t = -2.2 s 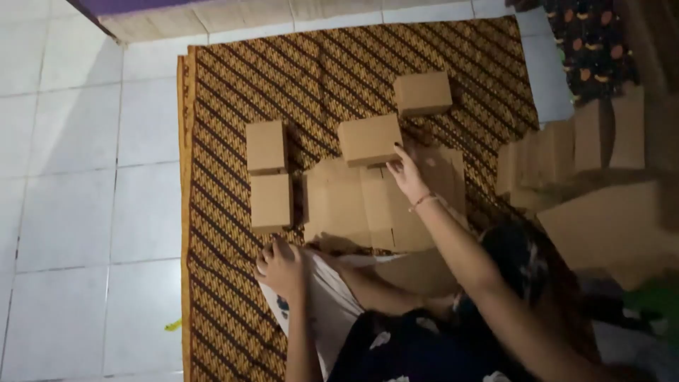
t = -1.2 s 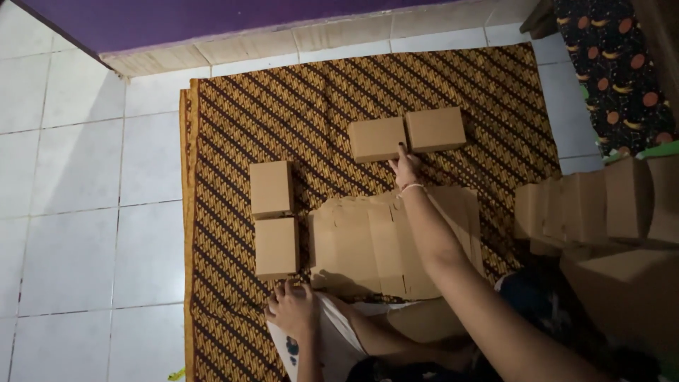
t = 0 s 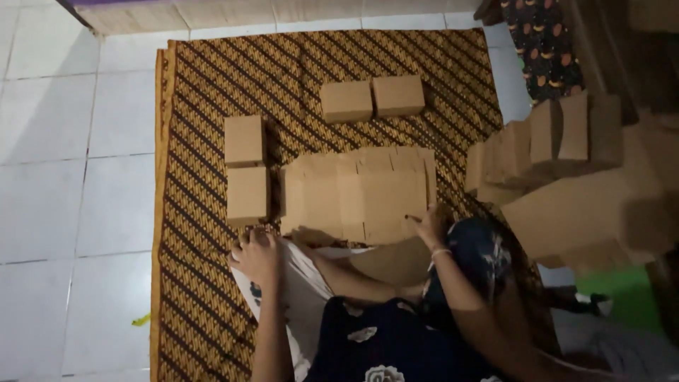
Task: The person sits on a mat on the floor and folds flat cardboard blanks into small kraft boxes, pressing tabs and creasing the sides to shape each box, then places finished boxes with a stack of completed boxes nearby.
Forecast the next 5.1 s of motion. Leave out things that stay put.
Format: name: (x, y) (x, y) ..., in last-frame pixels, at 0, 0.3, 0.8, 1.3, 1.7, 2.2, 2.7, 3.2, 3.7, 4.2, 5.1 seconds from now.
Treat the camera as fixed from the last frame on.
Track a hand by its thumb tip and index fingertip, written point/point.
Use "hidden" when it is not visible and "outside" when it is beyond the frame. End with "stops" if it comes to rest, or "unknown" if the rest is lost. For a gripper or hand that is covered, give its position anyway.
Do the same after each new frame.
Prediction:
die-cut kraft cardboard box blank: (355, 197) (355, 197) (355, 189) (353, 185) (348, 184) (348, 155) (341, 184) (333, 212) (364, 225) (349, 194) (338, 189)
left hand: (267, 235)/(257, 231) (272, 245)/(263, 240) (268, 243)/(259, 238) (267, 238)/(258, 232) (268, 239)/(260, 232) (283, 228)/(269, 218) (360, 227)/(325, 199) (316, 243)/(312, 210) (322, 264)/(333, 226) (330, 224)/(328, 243) (352, 230)/(349, 209)
right hand: (408, 217)/(426, 207) (417, 203)/(429, 211) (419, 195)/(426, 177) (407, 191)/(421, 185) (412, 185)/(411, 177) (411, 183)/(415, 169) (358, 255)/(352, 250) (389, 213)/(379, 197) (415, 197)/(416, 200) (395, 213)/(396, 217) (385, 198)/(396, 205)

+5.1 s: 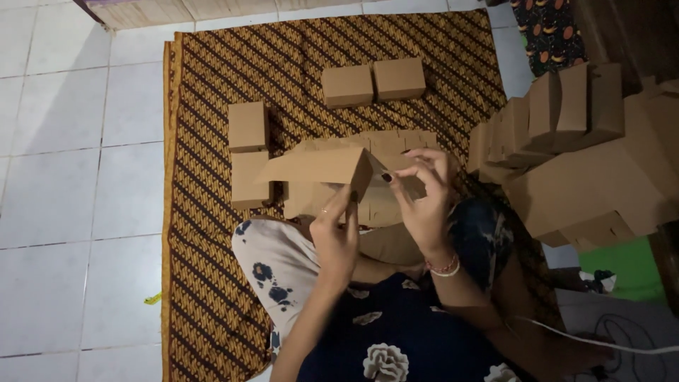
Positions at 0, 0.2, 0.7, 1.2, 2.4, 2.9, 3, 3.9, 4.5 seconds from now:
die-cut kraft cardboard box blank: (342, 172) (339, 173) (342, 172) (342, 173) (341, 171) (353, 186) (362, 186) (380, 172) (338, 176)
left hand: (353, 202)/(352, 180) (360, 202)/(361, 186) (367, 202)/(367, 185) (368, 202)/(371, 186) (371, 197)/(357, 173) (341, 201)/(357, 197) (311, 195)/(339, 193) (337, 199)/(326, 175) (368, 222)/(364, 215)
right hand: (387, 170)/(397, 178) (381, 174)/(392, 182) (382, 178)/(395, 186) (383, 181)/(392, 188) (372, 188)/(371, 186) (401, 176)/(401, 178) (413, 173)/(413, 175) (451, 157)/(451, 162) (409, 173)/(401, 168)

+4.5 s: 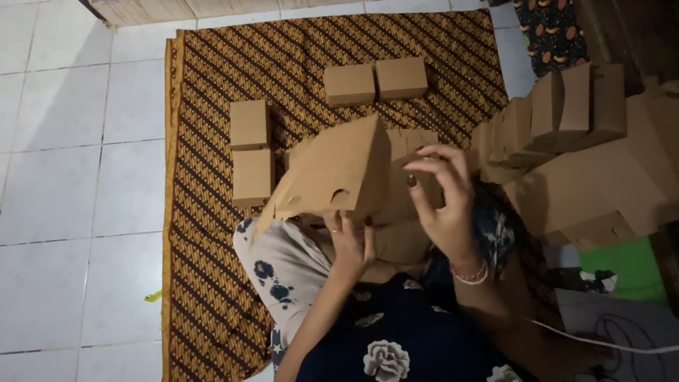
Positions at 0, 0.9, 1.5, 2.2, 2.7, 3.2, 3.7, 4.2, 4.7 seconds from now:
die-cut kraft cardboard box blank: (339, 175) (346, 161) (332, 186) (331, 199) (327, 201) (329, 198) (328, 192) (326, 187) (326, 184)
left hand: (369, 221)/(365, 214) (379, 224)/(362, 199) (368, 201)/(361, 178) (374, 191)/(379, 190) (368, 188)/(382, 191) (369, 186)/(383, 189) (370, 188)/(377, 185) stops
right hand: (411, 172)/(404, 167) (344, 207)/(349, 208) (357, 166)/(362, 170) (381, 175)/(384, 177) (380, 179)/(381, 180) (383, 180)/(386, 180) (385, 180)/(384, 181) (385, 182)/(381, 181) (389, 191)/(385, 184)

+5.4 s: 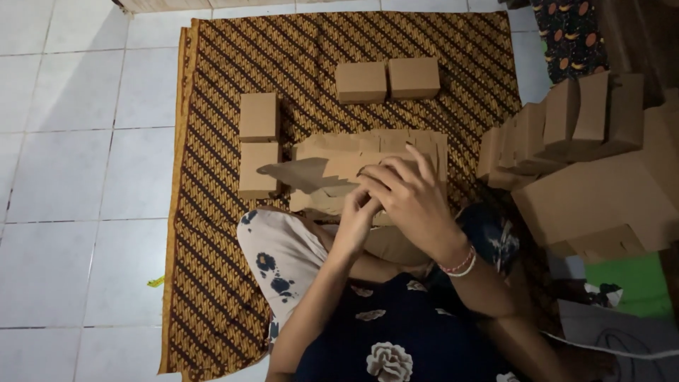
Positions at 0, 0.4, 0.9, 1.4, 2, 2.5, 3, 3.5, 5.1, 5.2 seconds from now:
die-cut kraft cardboard box blank: (339, 176) (348, 186) (371, 205) (374, 189) (369, 175) (368, 191) (367, 192) (365, 191) (361, 187) (360, 186)
left hand: (385, 193)/(390, 190) (398, 210)/(397, 204) (342, 174)/(384, 189) (359, 183)/(362, 175) (366, 180)/(360, 168) (394, 198)/(385, 191) (369, 214)/(378, 198) (377, 205)/(386, 194) (380, 199)/(382, 190) (373, 194)/(376, 185)
right hand: (372, 186)/(364, 174) (383, 195)/(385, 190) (410, 175)/(407, 174) (411, 166)/(411, 167) (410, 157)/(408, 156) (397, 168)/(395, 167) (397, 171)/(394, 168) (395, 172)/(391, 169) (382, 182)/(380, 181) (381, 186)/(378, 183)

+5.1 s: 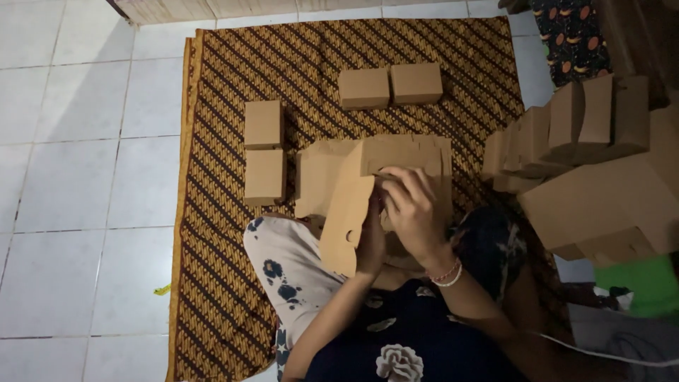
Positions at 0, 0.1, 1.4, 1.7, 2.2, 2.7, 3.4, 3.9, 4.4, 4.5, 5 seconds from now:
die-cut kraft cardboard box blank: (363, 191) (361, 190) (357, 188) (347, 200) (353, 189) (364, 186) (362, 188) (355, 184) (349, 186) (349, 187) (362, 189)
left hand: (382, 203)/(384, 194) (374, 198)/(378, 189) (300, 189)/(318, 187) (305, 202)/(320, 198) (380, 217)/(370, 202) (361, 199)/(373, 206) (341, 187)/(354, 180) (341, 186)/(354, 182) (352, 198)/(347, 186) (357, 199)/(347, 184) (385, 212)/(361, 180)
right hand: (383, 187)/(381, 186) (382, 190)/(380, 187) (416, 182)/(419, 153) (421, 175)/(426, 181) (433, 170)/(436, 183) (417, 175)/(415, 165) (398, 185)/(388, 185) (390, 191)/(393, 185) (380, 190)/(379, 185) (381, 189)/(380, 187) (395, 185)/(390, 182)

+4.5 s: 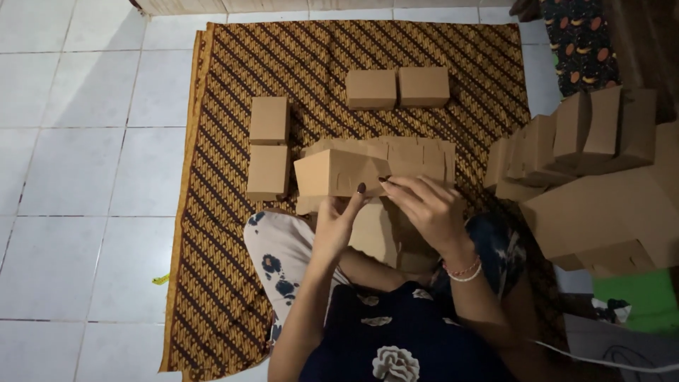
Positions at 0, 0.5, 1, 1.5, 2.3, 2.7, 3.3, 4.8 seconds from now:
die-cut kraft cardboard box blank: (355, 186) (368, 188) (376, 191) (376, 190) (379, 192) (377, 192) (375, 191) (352, 180)
left hand: (362, 198)/(353, 183) (390, 213)/(368, 179) (384, 209)/(375, 196) (396, 215)/(382, 204) (392, 198)/(390, 206) (387, 207)/(382, 192) (389, 207)/(369, 183) (355, 184)/(338, 178)
right hand: (388, 189)/(387, 187) (402, 185)/(398, 182) (403, 188)/(397, 183) (405, 185)/(398, 183) (407, 189)/(401, 187) (406, 189)/(401, 187) (406, 186)/(400, 184) (400, 203)/(393, 186)

